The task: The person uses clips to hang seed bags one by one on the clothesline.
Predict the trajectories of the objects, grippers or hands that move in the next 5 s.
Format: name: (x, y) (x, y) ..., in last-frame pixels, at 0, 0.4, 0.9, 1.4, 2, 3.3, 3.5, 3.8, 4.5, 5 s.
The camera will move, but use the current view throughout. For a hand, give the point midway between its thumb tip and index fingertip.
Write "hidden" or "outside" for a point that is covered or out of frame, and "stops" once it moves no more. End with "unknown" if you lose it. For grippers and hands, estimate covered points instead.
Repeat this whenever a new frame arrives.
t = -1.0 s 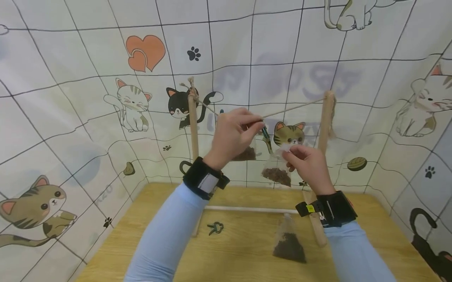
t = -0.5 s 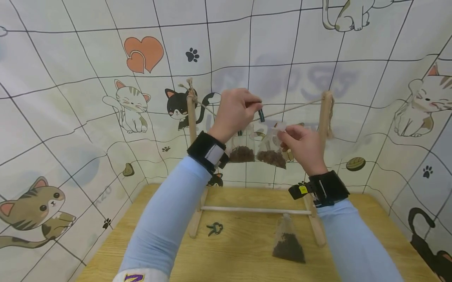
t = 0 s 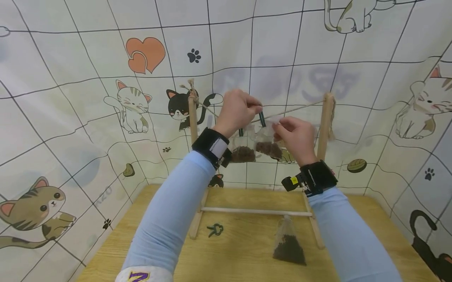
left hand: (265, 107) (268, 112) (270, 120) (268, 114) (231, 144) (219, 204) (220, 208) (220, 213) (216, 226) (214, 233)
right hand: (276, 124) (273, 122) (273, 123) (277, 128) (302, 137) (305, 202) (303, 206) (299, 212) (259, 218) (235, 224)

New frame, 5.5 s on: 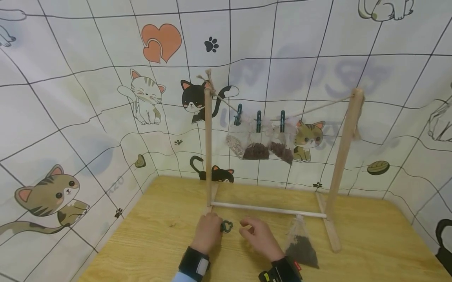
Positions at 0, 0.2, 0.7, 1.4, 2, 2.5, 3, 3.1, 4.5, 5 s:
clear bag of black seeds: (302, 244) (302, 244) (302, 244) (302, 244) (302, 244) (302, 244) (302, 244) (301, 242) (311, 238) (319, 212)
dark green clip: (226, 226) (226, 227) (237, 220) (254, 222) (256, 221) (254, 219) (253, 220) (253, 220) hidden (289, 187)
left hand: (222, 231) (223, 230) (235, 220) (252, 220) stops
right hand: (242, 225) (243, 225) (254, 220) (263, 223) (262, 223) (291, 212) (309, 218) (309, 219) (310, 225) (318, 196)

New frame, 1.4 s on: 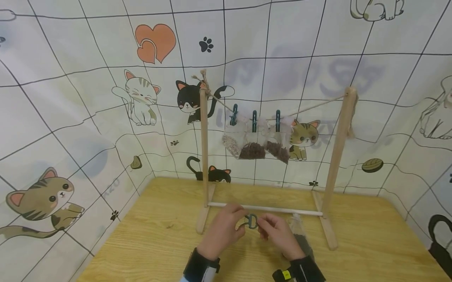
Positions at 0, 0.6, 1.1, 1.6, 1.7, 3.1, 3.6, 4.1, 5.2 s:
clear bag of black seeds: (301, 238) (301, 238) (301, 238) (301, 238) (297, 241) (307, 236) (314, 211) (326, 188) (325, 142)
dark green clip: (251, 222) (252, 220) (250, 219) (250, 220) (250, 220) hidden (284, 186) (300, 141) (307, 108)
right hand: (260, 222) (259, 223) (287, 211) (306, 216) (305, 218) (306, 223) (313, 195) (322, 166) (324, 119)

